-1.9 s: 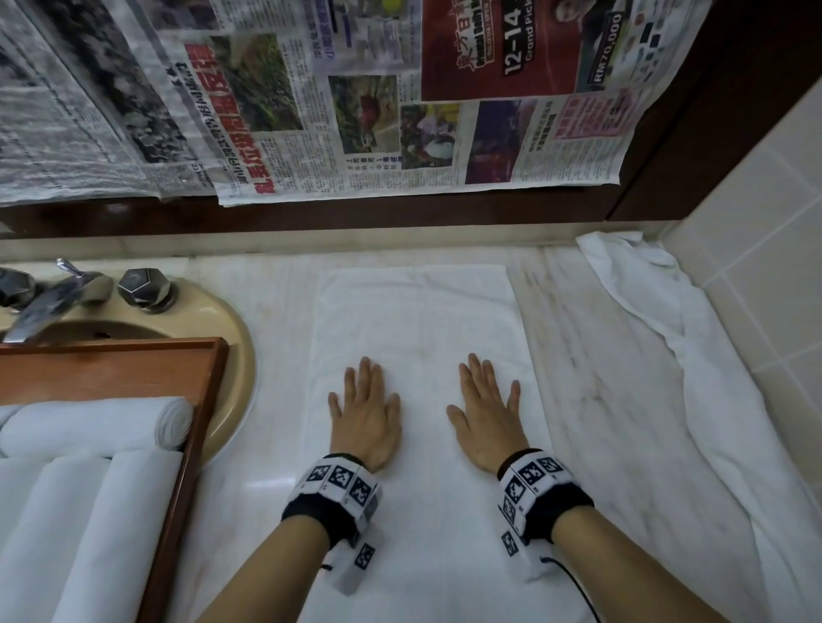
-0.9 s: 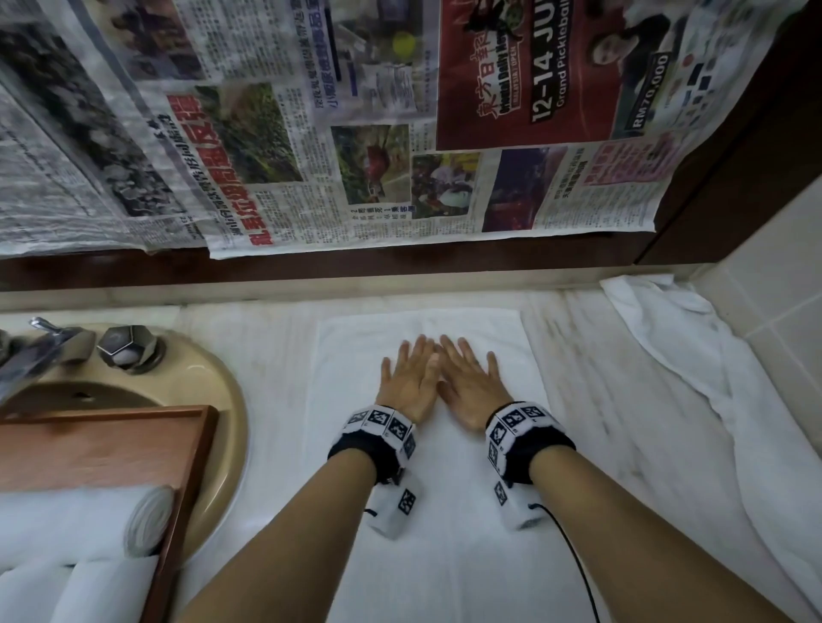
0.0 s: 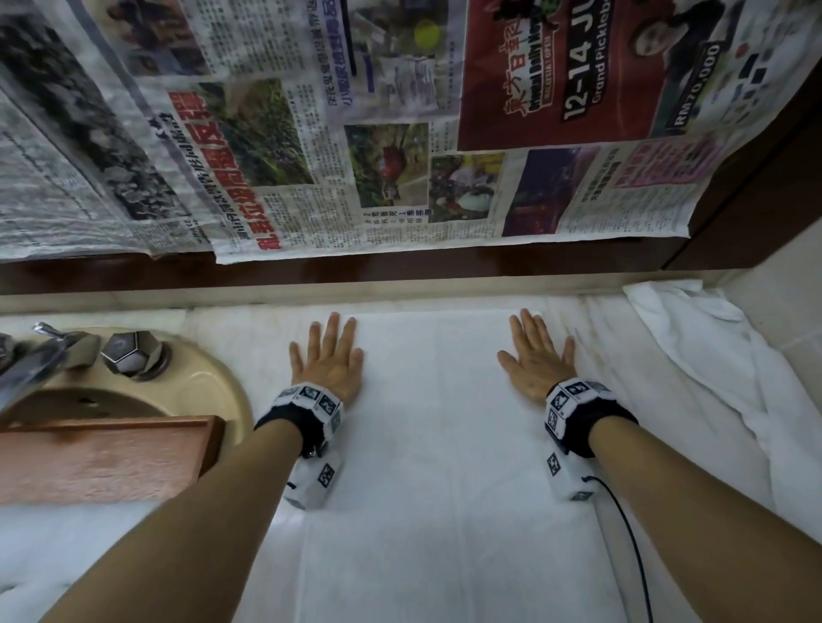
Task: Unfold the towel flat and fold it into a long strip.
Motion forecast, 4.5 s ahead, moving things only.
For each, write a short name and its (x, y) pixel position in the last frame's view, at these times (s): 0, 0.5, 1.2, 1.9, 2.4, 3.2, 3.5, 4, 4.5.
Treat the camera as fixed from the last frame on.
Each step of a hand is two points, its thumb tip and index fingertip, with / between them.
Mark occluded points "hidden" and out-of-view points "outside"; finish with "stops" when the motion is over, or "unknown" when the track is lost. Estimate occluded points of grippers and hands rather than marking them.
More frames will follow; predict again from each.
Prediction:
left hand: (356, 348)/(348, 319) (364, 454)/(355, 413) (433, 616)/(423, 547) outside outside (417, 620)/(397, 551) (350, 549)/(322, 504) (425, 440)/(405, 404) (421, 399)/(416, 367)
right hand: (502, 351)/(516, 319) (508, 465)/(522, 418) outside/(490, 569) outside outside outside/(477, 555) (523, 555)/(547, 502) (465, 453)/(479, 405) (454, 409)/(453, 367)

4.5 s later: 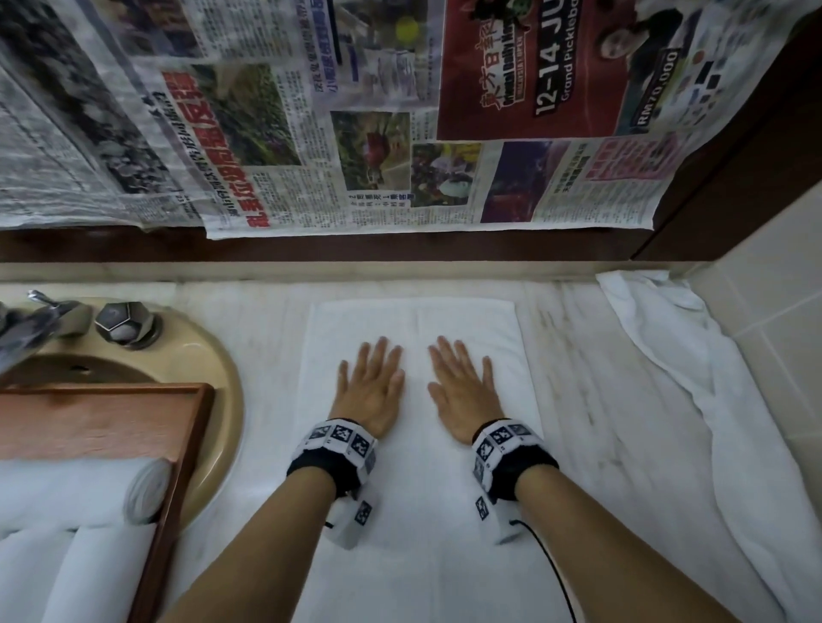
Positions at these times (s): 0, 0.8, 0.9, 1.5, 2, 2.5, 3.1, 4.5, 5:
white hand towel: (421, 469) (423, 469) (423, 467) (400, 493) (377, 488) (369, 474) (373, 468) (374, 510) (363, 517)
left hand: (400, 373)/(397, 343) (339, 370)/(330, 333) (345, 366)/(331, 333) (474, 410)/(458, 434) (348, 387)/(346, 430) (304, 398)/(300, 429) (287, 401)/(288, 425) outside outside
right hand: (431, 382)/(432, 345) (493, 317)/(494, 312) (465, 311)/(467, 302) (438, 289)/(440, 293) (378, 282)/(373, 286) (358, 309)/(341, 299) (343, 304)/(342, 294) (399, 591)/(396, 522) outside/(404, 524)

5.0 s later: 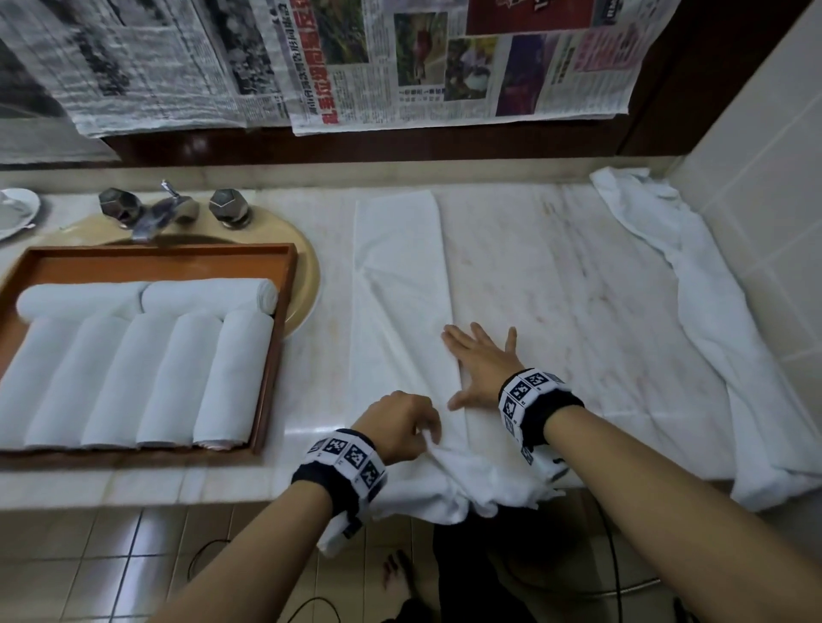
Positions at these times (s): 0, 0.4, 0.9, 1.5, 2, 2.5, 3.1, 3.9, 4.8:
white hand towel: (408, 357) (409, 354) (407, 349) (407, 345) (407, 347) (411, 350) (411, 350) (411, 350) (419, 329)
left hand: (414, 436)/(436, 439) (401, 465)/(418, 469) (375, 485)/(360, 494) (365, 469)/(348, 455) (361, 470)/(347, 471) (370, 425)/(337, 399) (373, 339)/(348, 325) (397, 257)/(376, 240) (397, 264)/(396, 238)
right hand: (446, 406)/(444, 331) (450, 403)/(442, 359) (451, 404)/(443, 360) (455, 406)/(459, 384) (456, 444)/(471, 460) (431, 429)/(453, 388) (429, 354)/(444, 323) (424, 297)/(436, 270) (437, 261)/(450, 235)

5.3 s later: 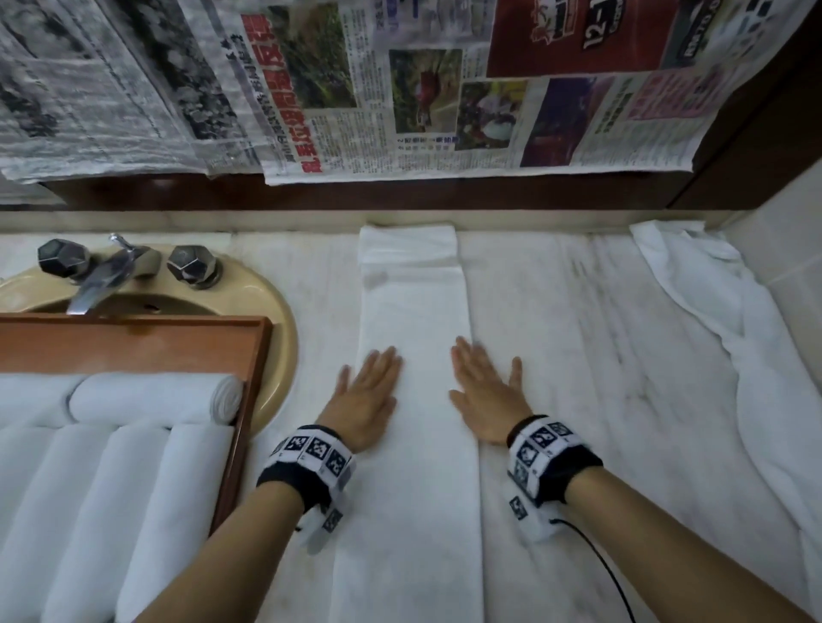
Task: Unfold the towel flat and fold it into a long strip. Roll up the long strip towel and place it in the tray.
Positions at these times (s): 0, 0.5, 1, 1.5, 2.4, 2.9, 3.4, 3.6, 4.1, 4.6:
white hand towel: (414, 417) (414, 417) (414, 417) (418, 416) (415, 430) (414, 462) (417, 456) (417, 456) (411, 436) (407, 436)
left hand: (384, 395)/(383, 355) (340, 477)/(324, 433) (395, 581)/(385, 514) (370, 503)/(362, 452) (377, 593)/(370, 524) (384, 576)/(367, 544) (416, 493)/(396, 445) (375, 453)/(343, 424) (391, 404)/(382, 363) (351, 486)/(340, 438)
right hand: (459, 389)/(465, 350) (469, 467)/(494, 424) (422, 587)/(435, 522) (447, 512)/(460, 457) (444, 589)/(457, 520) (444, 566)/(448, 517) (436, 530)/(449, 459) (452, 485)/(451, 437) (442, 428)/(446, 382) (459, 498)/(485, 449)

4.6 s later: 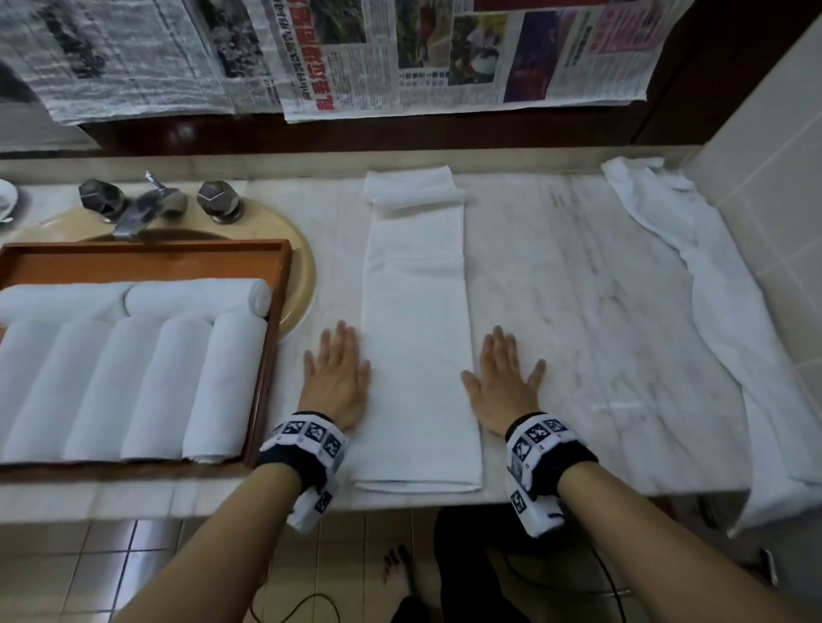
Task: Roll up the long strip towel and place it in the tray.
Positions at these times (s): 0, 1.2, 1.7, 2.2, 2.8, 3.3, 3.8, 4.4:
white hand towel: (416, 328) (415, 344) (417, 343) (417, 349) (420, 346) (418, 338) (419, 333) (418, 330)
left hand: (371, 366)/(358, 335) (394, 502)/(388, 476) (375, 481)/(378, 469) (369, 468)/(371, 466) (386, 478)/(381, 465) (379, 453)/(380, 440) (372, 440)/(381, 440) (378, 464)/(374, 460)
right hand: (462, 376)/(482, 339) (430, 497)/(435, 471) (458, 477)/(451, 467) (483, 473)/(477, 475) (461, 490)/(470, 490) (471, 456)/(464, 452) (477, 461)/(468, 464) (462, 449)/(458, 443)

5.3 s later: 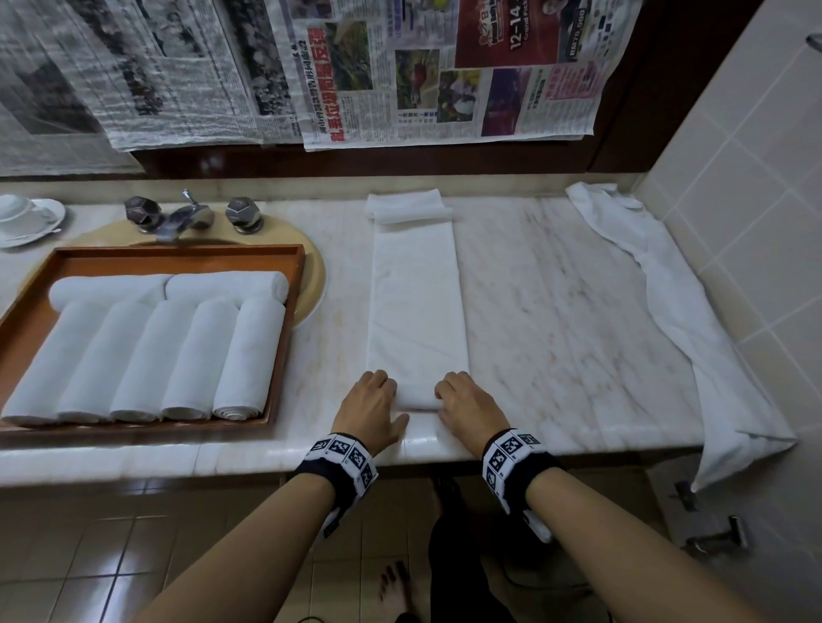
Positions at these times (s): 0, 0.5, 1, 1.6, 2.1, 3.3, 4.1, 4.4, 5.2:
left hand: (399, 416)/(389, 407) (391, 395)/(393, 388) (396, 398)/(403, 394) (414, 403)/(408, 404) (411, 387)/(416, 388) (406, 394)/(423, 373) (409, 408)/(421, 382) (404, 418)/(422, 393) (404, 402)/(421, 385)
right hand: (451, 436)/(444, 420) (450, 400)/(444, 396) (437, 420)/(434, 405) (443, 432)/(431, 414) (443, 425)/(430, 399) (442, 403)/(432, 379) (444, 387)/(431, 382) (444, 396)/(430, 389) (448, 394)/(434, 386)

